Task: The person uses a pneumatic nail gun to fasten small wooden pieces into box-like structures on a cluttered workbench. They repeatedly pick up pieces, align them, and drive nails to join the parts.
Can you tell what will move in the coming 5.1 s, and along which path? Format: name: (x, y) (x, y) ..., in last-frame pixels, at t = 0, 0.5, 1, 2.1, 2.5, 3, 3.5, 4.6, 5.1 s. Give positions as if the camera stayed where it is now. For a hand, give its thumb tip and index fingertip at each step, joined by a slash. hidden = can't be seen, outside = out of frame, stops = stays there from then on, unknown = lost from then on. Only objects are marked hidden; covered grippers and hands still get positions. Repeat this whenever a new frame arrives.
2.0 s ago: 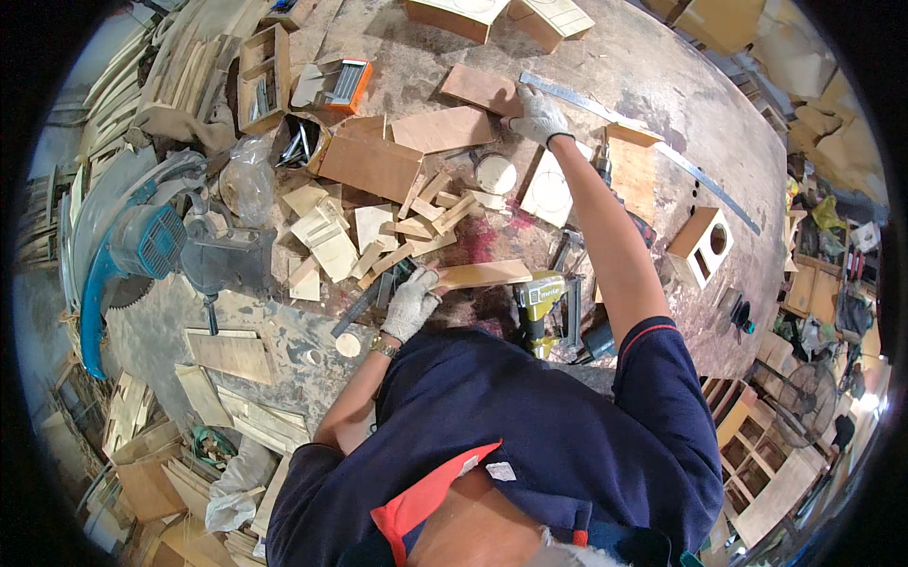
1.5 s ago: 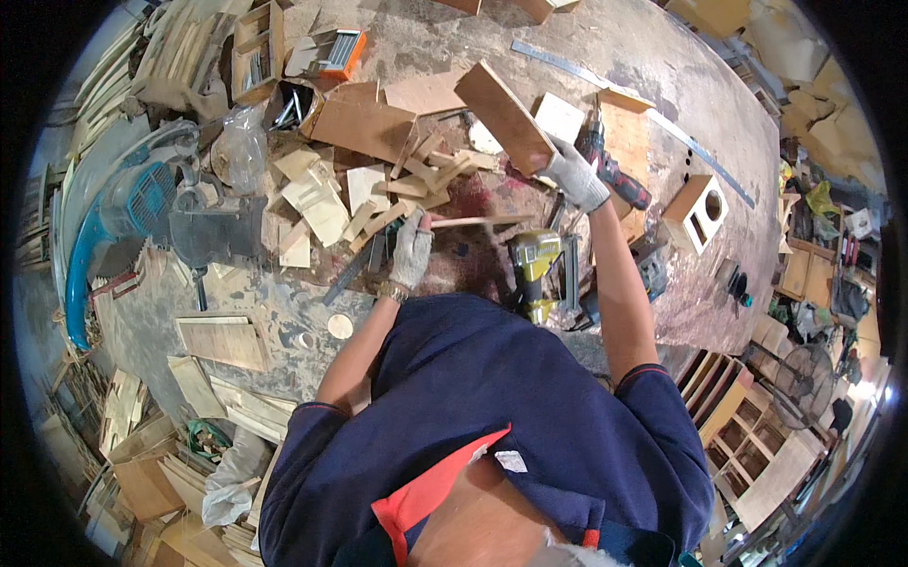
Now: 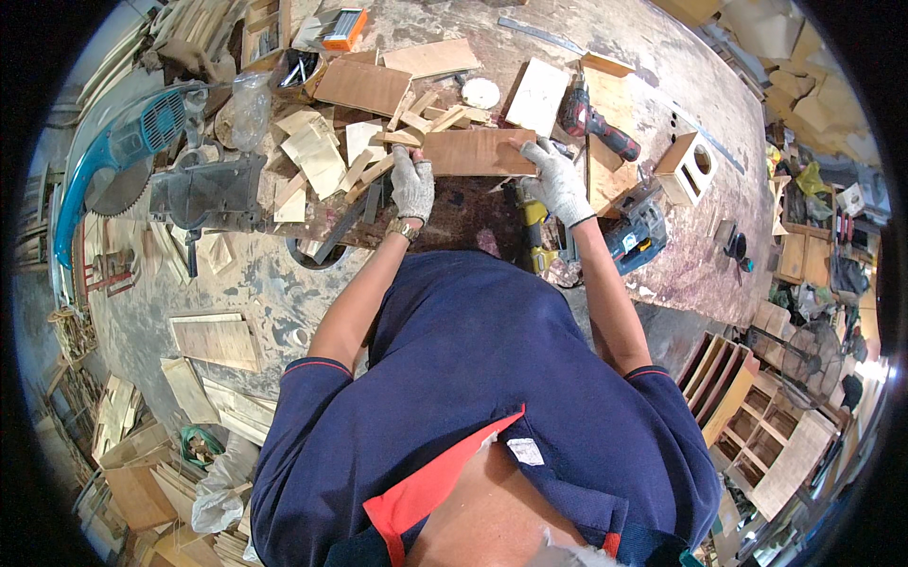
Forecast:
pale wooden board with drawn circle: hidden (475, 162) (474, 169) (470, 166) (466, 164) (461, 161) (457, 159) hidden hidden
pinkish plywood panel: (480, 152) (508, 115) (477, 136) (474, 136) (477, 148) (472, 157) (486, 112) (468, 142) (460, 143)
left hand: (420, 151)/(412, 155) (414, 163)/(409, 148) (429, 166)/(400, 148) (421, 159)/(417, 167) (418, 158)/(412, 160) (418, 160)/(395, 150) (421, 163)/(398, 150) (422, 168)/(403, 157) (428, 178)/(411, 149)
right hand: (524, 180)/(516, 143) (549, 141)/(557, 146) (520, 125)/(533, 146) (516, 131)/(523, 147) (521, 149)/(518, 169) (513, 168)/(515, 185) (526, 134)/(522, 134) (530, 151)/(535, 156) (509, 137)/(506, 143)

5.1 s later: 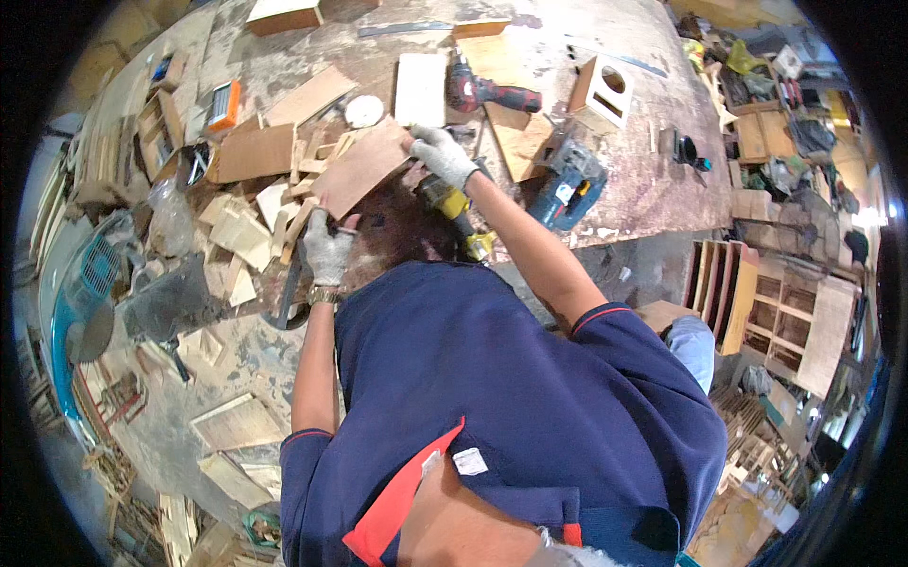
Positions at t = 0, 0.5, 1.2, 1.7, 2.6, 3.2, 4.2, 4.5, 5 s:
left hand: (346, 212)/(320, 192) (344, 205)/(322, 188) (336, 214)/(331, 205) (349, 220)/(340, 217) (337, 214)/(329, 207) (327, 184)/(306, 187) (324, 172)/(316, 178) stops

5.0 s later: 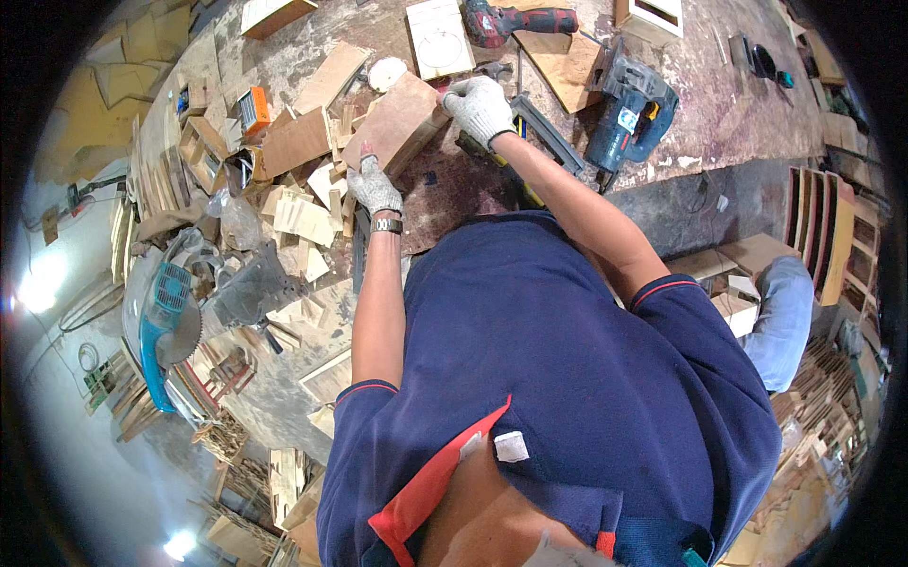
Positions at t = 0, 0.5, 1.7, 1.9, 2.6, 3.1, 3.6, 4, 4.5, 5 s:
pale wooden board with drawn circle: (417, 143) (419, 143) (429, 134) (432, 133) (434, 130) (432, 131) (426, 137) stops
yellow pneumatic nail gun: (505, 156) (505, 156) (502, 139) (506, 101) (445, 90) (440, 96) (415, 116) (406, 124) (393, 140) (390, 144)
left hand: (363, 144)/(361, 150) (366, 142)/(363, 148) (374, 139)/(372, 144) (379, 134)/(378, 143) stops
right hand: (439, 98)/(446, 97) (442, 94)/(449, 97) (515, 167)/(533, 136) (521, 123)/(530, 93) (477, 96)/(469, 68) (474, 103)/(465, 75) (453, 123)/(445, 96) (446, 132)/(441, 104) (436, 145)/(429, 115) (431, 148)/(427, 120)

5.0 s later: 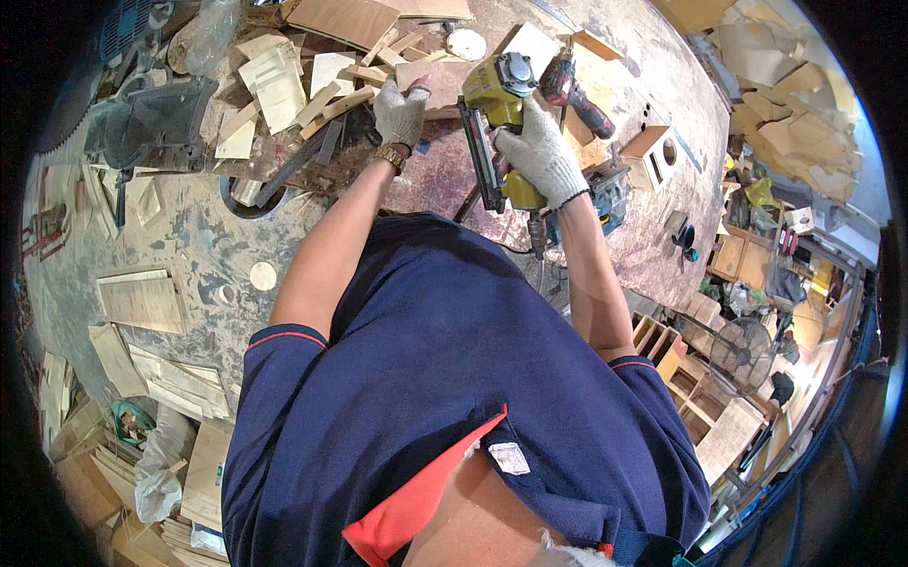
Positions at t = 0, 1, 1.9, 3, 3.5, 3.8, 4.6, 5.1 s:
pale wooden board with drawn circle: (443, 113) (442, 121) (440, 127) (425, 134) hidden hidden hidden (453, 124)
pinkish plywood panel: (441, 82) (448, 84) (456, 94) (444, 91) (443, 88) (443, 88) (465, 100) (460, 100)
yellow pneumatic nail gun: (502, 103) (516, 108) (500, 136) (477, 128) (472, 127) (470, 128) (552, 149) (532, 152)
left hand: (429, 78)/(410, 81) (408, 90)/(402, 87) (420, 138)/(419, 90) (408, 133)/(419, 106) (406, 132)/(419, 104) (403, 133)/(418, 106) (436, 135)/(424, 91) (408, 125)/(386, 119)
right hand: (495, 131)/(501, 109) (511, 146)/(521, 119) (494, 174)/(505, 139) (477, 164)/(487, 127) (476, 167)/(485, 138) (474, 164)/(481, 136) (534, 178)/(567, 160) (498, 167)/(534, 148)

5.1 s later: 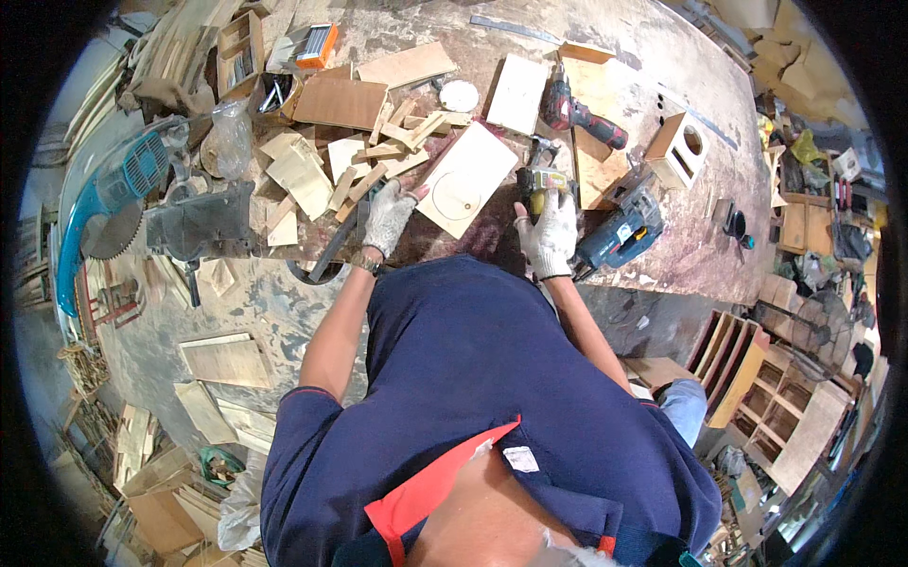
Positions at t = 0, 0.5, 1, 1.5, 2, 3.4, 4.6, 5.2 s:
pale wooden board with drawn circle: (465, 179) (442, 181) (444, 199) (455, 194) (477, 183) (468, 179) stops
pinkish plywood panel: (462, 157) (456, 160) (439, 177) (442, 175) hidden hidden hidden hidden
yellow pneumatic nail gun: (543, 187) (542, 216) stops
brown plywood panel: (340, 102) (340, 102) (341, 102) (426, 110) (466, 170) (471, 148) (463, 159) (467, 155)
left hand: (426, 188)/(410, 185) (398, 201)/(393, 203) (348, 136)/(351, 105) (416, 148)/(405, 97) (454, 201)/(422, 147) (426, 197)/(411, 186) (416, 193)/(405, 177) (422, 153)/(399, 147)
right hand: (520, 208)/(549, 180) (492, 194)/(478, 176) (494, 190)/(479, 180) (527, 151)/(526, 145) (501, 158)/(499, 157) (531, 148)/(532, 149) (508, 158)/(504, 159) (521, 155)/(511, 159)

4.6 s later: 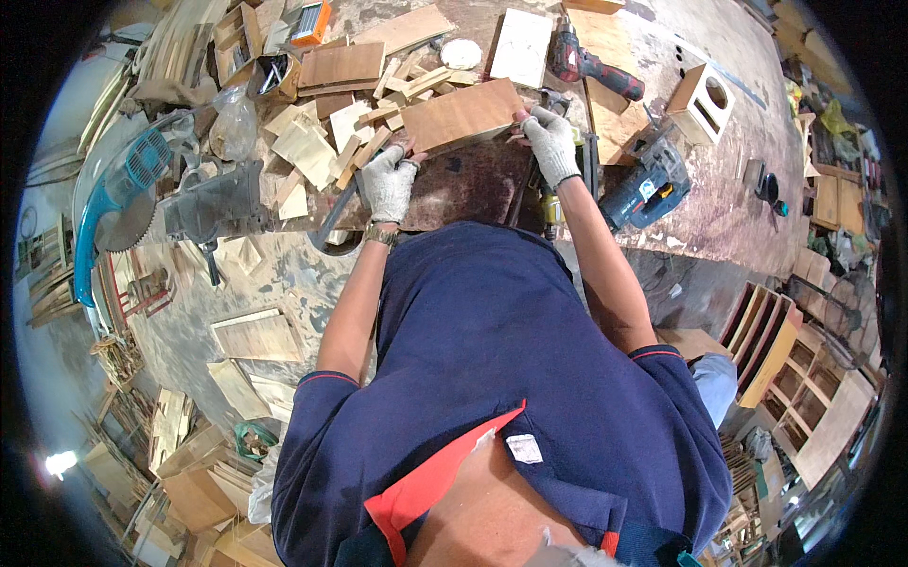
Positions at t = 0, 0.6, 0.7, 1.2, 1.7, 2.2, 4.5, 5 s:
yellow pneumatic nail gun: (550, 184) (550, 184) (550, 184) (550, 184) (550, 184) (550, 184) (564, 119) (555, 114)
left hand: (422, 155)/(409, 140) (425, 115)/(403, 110) (422, 114)/(397, 110) (422, 113)/(392, 106) (423, 113)/(395, 107) (426, 114)/(390, 110) (446, 116)/(423, 116) (445, 112)/(421, 111)
right hand: (517, 113)/(514, 115) (529, 109)/(520, 114) (535, 115)/(525, 114) (525, 137)/(518, 121) (525, 136)/(521, 123) (526, 139)/(522, 125) (565, 141)/(573, 118) (552, 140)/(563, 115)

